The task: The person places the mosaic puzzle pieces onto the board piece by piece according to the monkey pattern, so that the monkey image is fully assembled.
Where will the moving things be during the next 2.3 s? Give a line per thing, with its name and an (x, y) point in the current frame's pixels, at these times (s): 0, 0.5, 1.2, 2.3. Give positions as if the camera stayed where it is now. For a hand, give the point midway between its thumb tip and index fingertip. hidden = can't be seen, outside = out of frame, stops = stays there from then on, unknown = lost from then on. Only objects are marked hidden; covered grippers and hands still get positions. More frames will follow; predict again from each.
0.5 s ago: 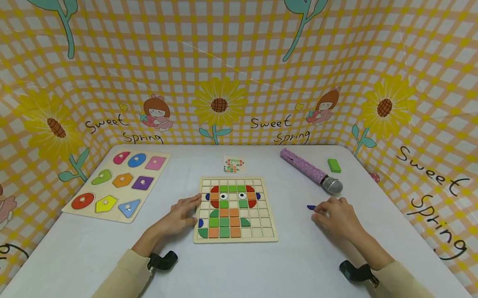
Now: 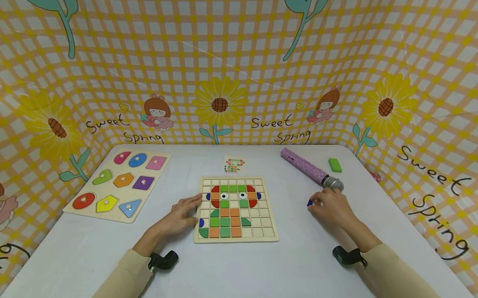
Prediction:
small blue semicircle puzzle piece: (310, 203) (296, 202) (230, 212) (205, 213)
right hand: (321, 203) (306, 203) (241, 212) (220, 212)

